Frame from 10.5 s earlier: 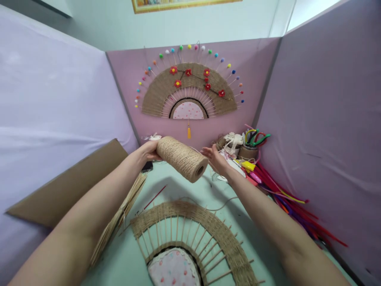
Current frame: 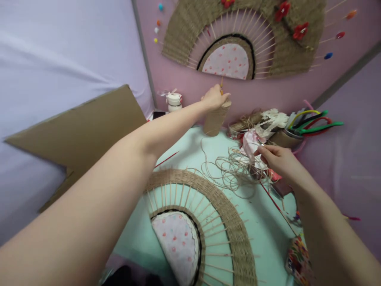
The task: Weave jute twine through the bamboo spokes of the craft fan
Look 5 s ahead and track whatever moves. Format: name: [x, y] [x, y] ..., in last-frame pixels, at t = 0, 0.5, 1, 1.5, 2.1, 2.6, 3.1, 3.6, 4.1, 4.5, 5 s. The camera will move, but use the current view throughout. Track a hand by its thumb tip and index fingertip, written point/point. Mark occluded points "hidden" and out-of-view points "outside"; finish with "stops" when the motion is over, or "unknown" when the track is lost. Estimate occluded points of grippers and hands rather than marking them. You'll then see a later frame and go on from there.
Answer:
half-woven bamboo and jute fan: [199, 218] [199, 218] [201, 221] [196, 219] [167, 247] [186, 263] [188, 257] [187, 256] [185, 258] [186, 260] [183, 250]
loose strand of jute twine: [229, 171] [229, 171] [229, 171] [229, 171] [242, 172] [247, 176] [244, 177] [244, 179] [243, 180] [245, 178] [240, 172]
left hand: [229, 95]/[222, 95] [134, 165]/[135, 160] [140, 190]/[135, 177] [144, 174]/[140, 168] [151, 151]/[175, 121] [186, 226]/[210, 188] [210, 185]/[220, 168] [224, 184]/[224, 175] [271, 219]/[246, 190] [279, 236]/[250, 203] [245, 201]/[229, 183]
right hand: [256, 147]/[254, 156] [203, 215]/[199, 193] outside/[169, 241] outside/[174, 240] [308, 134]/[259, 125] [265, 218]/[242, 197] [252, 224]/[251, 214] [257, 224]/[252, 214] [252, 218]/[246, 210] [259, 220]/[241, 205] [280, 219]/[254, 194]

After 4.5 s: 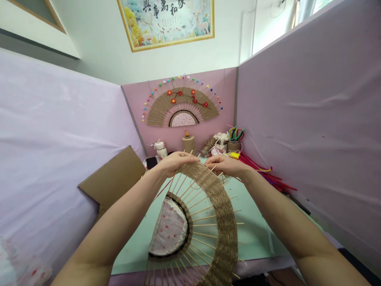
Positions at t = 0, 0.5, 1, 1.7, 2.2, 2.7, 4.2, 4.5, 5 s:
half-woven bamboo and jute fan: [195, 224] [193, 224] [194, 226] [192, 227] [191, 227] [190, 231] [177, 240] [178, 240] [175, 220]
loose strand of jute twine: [220, 175] [217, 173] [217, 175] [217, 178] [216, 175] [214, 175] [213, 177] [214, 178] [211, 175]
left hand: [201, 160]/[199, 162] [197, 161]/[194, 162] [195, 162]/[193, 162] [191, 161]/[192, 160] [182, 162]/[187, 160] [179, 162]/[183, 160] [158, 170]/[162, 168] [156, 218]/[158, 215] [151, 199]/[154, 194]
right hand: [205, 167]/[204, 171] [215, 166]/[209, 166] [216, 165]/[208, 166] [213, 173]/[206, 172] [217, 178]/[210, 177] [221, 185]/[211, 183] [203, 198]/[203, 194] [203, 200]/[207, 196] [202, 181]/[198, 178]

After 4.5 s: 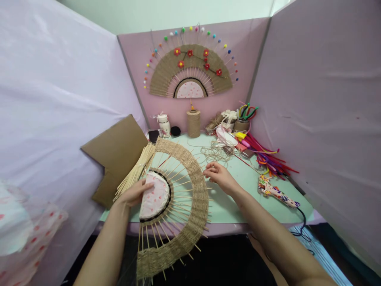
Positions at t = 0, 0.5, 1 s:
half-woven bamboo and jute fan: [176, 203] [175, 186] [174, 189]
loose strand of jute twine: [214, 155] [211, 153] [206, 155]
left hand: [157, 184]/[159, 181] [152, 167]/[156, 164] [148, 171]/[151, 167]
right hand: [203, 172]/[207, 169] [205, 154]/[201, 152] [205, 156]/[197, 155]

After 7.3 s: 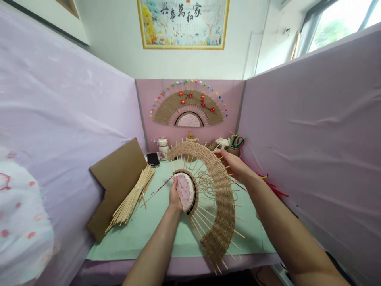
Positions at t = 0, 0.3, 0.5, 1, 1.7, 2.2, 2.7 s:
half-woven bamboo and jute fan: [205, 191] [204, 190] [204, 190] [200, 204] [198, 209] stops
loose strand of jute twine: [207, 183] [205, 181] [205, 181] [216, 187] [212, 188] [215, 191] [214, 193]
left hand: [178, 177]/[187, 178] [177, 177]/[186, 178] [177, 178]/[185, 178] [185, 187]/[181, 183] [189, 160]/[192, 159] [190, 161]/[191, 161] [187, 160]/[191, 157]
right hand: [218, 148]/[210, 154] [212, 153]/[207, 153] [211, 155]/[206, 154] [196, 160]/[193, 162] [193, 165]/[191, 167] [199, 168]/[198, 169] [199, 171]/[197, 173]

